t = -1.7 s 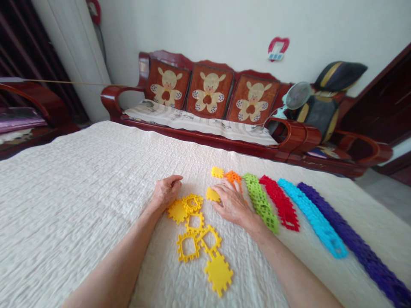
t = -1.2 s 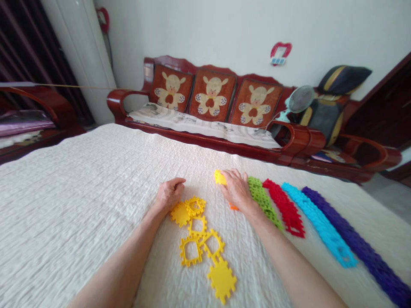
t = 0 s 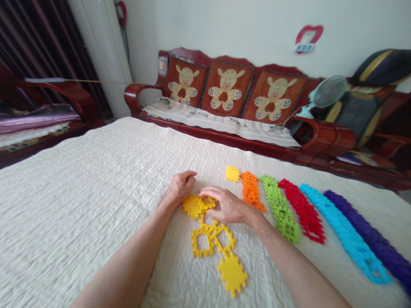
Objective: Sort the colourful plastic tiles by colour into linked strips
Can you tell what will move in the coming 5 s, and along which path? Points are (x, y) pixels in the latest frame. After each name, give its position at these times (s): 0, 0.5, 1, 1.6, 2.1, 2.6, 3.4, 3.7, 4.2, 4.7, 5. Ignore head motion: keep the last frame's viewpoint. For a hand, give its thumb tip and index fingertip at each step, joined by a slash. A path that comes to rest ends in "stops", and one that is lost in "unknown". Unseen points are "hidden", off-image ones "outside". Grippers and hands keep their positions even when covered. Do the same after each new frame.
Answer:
yellow tile with round hole: (207, 202) (223, 186) (227, 194) (233, 176) (234, 177) (236, 176) (236, 176) (236, 176) hidden hidden hidden
yellow window-pattern tile: hidden (210, 200) (210, 200) (210, 200) (210, 200) (210, 199) (219, 186) (221, 198) (230, 181) (235, 179) (236, 178)
left hand: (192, 177)/(197, 174) (192, 178)/(197, 175) (193, 178)/(196, 175) (193, 178)/(196, 176) (192, 178)/(195, 175) (193, 178)/(196, 175) (193, 178)/(195, 176) (193, 178)/(195, 176) (193, 178)/(195, 175) (192, 178)/(195, 175) (186, 171)/(189, 168)
right hand: (212, 209)/(199, 196) (223, 185)/(216, 178) (228, 199)/(225, 194) (231, 183)/(230, 171) (232, 180)/(231, 170) (210, 211)/(208, 195) (223, 192)/(214, 187) (222, 201)/(219, 188) (228, 188)/(225, 177) (233, 185)/(229, 173) (209, 199)/(202, 191)

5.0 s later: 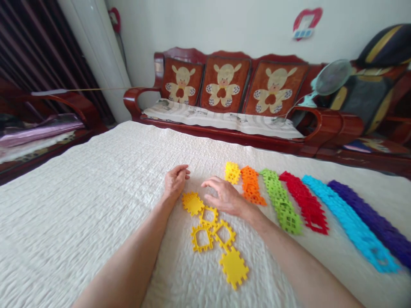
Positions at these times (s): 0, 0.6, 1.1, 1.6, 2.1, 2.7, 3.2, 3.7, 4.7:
large solid yellow tile: (193, 203) (192, 203) (202, 195) (222, 182) (223, 196) (231, 175) (231, 177) (231, 177) hidden
small solid yellow tile: hidden hidden hidden (203, 195) (203, 195) (203, 195) (203, 195) (208, 194) (229, 182)
right hand: (208, 195)/(201, 188) (194, 212)/(185, 197) (201, 195)/(196, 192) (225, 188)/(219, 184) (224, 205)/(221, 194) (230, 185)/(228, 174) (204, 198)/(203, 186) (207, 200)/(202, 185) (230, 187)/(225, 176)

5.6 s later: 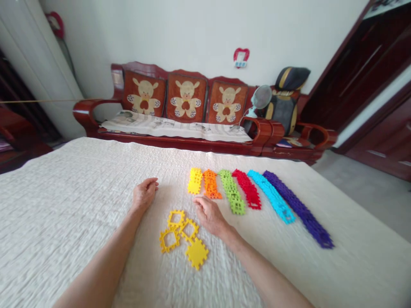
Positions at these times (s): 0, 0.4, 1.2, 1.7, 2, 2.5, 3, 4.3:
yellow open-frame tile: (177, 219) (177, 219) (177, 219) (177, 221) (177, 222) (176, 215) (175, 213) (191, 193)
left hand: (155, 184)/(158, 180) (155, 197)/(164, 193) (158, 202)/(166, 199) (158, 202)/(166, 199) (158, 202)/(166, 199) (158, 201)/(167, 199) (159, 202)/(166, 199) (154, 204)/(163, 199)
right hand: (197, 205)/(192, 204) (200, 208)/(194, 207) (191, 217)/(189, 206) (183, 218)/(175, 208) (181, 227)/(171, 215) (186, 208)/(171, 201) (176, 220)/(171, 206) (184, 237)/(191, 219)

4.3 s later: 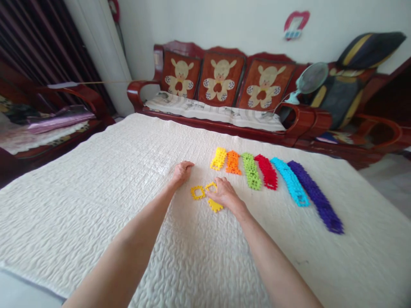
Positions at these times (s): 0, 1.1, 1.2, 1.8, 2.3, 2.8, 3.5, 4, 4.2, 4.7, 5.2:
yellow open-frame tile: (211, 189) (215, 166) (215, 166) (216, 164) (216, 164) hidden hidden hidden hidden hidden hidden
yellow open-frame tile: (198, 192) (198, 192) (198, 192) (202, 190) (214, 174) (217, 168) (217, 170) hidden hidden hidden hidden
large solid yellow tile: (216, 204) (216, 204) (216, 204) (216, 204) (216, 204) (216, 204) (216, 202) (215, 173) stops
left hand: (188, 168)/(194, 166) (182, 167)/(185, 167) (182, 167)/(185, 167) (181, 167)/(185, 167) (181, 167)/(185, 167) (181, 167)/(185, 167) (182, 172)/(185, 169) (183, 174)/(187, 172) (183, 174)/(186, 172) (183, 175)/(186, 173) (192, 190)/(196, 185)
right hand: (208, 192)/(214, 183) (217, 173)/(213, 163) (216, 171)/(213, 162) (200, 195)/(200, 180) (213, 179)/(211, 168) (218, 176)/(216, 164) (214, 209)/(216, 196) (215, 180)/(212, 169) (217, 181)/(214, 169) (225, 199)/(224, 193) (227, 199)/(224, 195)

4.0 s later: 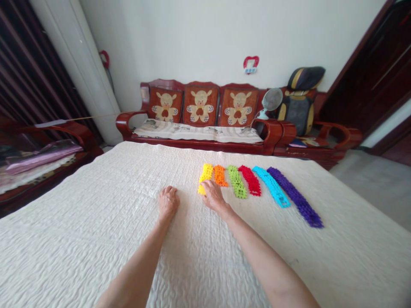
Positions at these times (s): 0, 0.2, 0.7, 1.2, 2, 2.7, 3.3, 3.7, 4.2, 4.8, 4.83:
large solid yellow tile: (203, 188) (204, 188) (205, 188) (205, 188) (205, 188) (207, 189) (201, 189) (156, 191) (126, 196) stops
left hand: (174, 194)/(178, 191) (174, 194)/(177, 191) (174, 195)/(177, 193) (183, 208)/(187, 203) (186, 202)/(187, 196) (210, 180)/(205, 171) (207, 179)/(202, 176) (162, 180)/(158, 177) (161, 171)/(157, 164) (210, 176)/(211, 164) (210, 176)/(211, 165)
right hand: (204, 195)/(200, 185) (206, 196)/(202, 184) (216, 212)/(214, 206) (217, 212)/(214, 208) (230, 196)/(226, 198) (227, 198)/(223, 201) stops

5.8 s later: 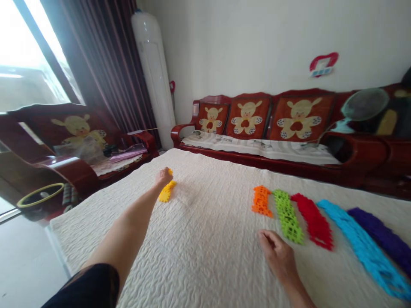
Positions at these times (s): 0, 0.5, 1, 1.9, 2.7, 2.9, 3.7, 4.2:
small stack of yellow tiles: (170, 173) (166, 184) stops
strip of orange tiles: (261, 201) (261, 201) (262, 201) (267, 218) (182, 179) (166, 172) (156, 186) (156, 186)
left hand: (172, 176)/(169, 171) (218, 177)/(215, 170) (270, 193)/(265, 185) (266, 227)/(275, 216) unknown
right hand: (261, 234)/(259, 235) (264, 233)/(259, 238) (265, 235)/(260, 238) (276, 231)/(270, 233) (267, 233)/(265, 232) (266, 233)/(265, 232) (283, 234)/(277, 232) (294, 244)/(289, 235)

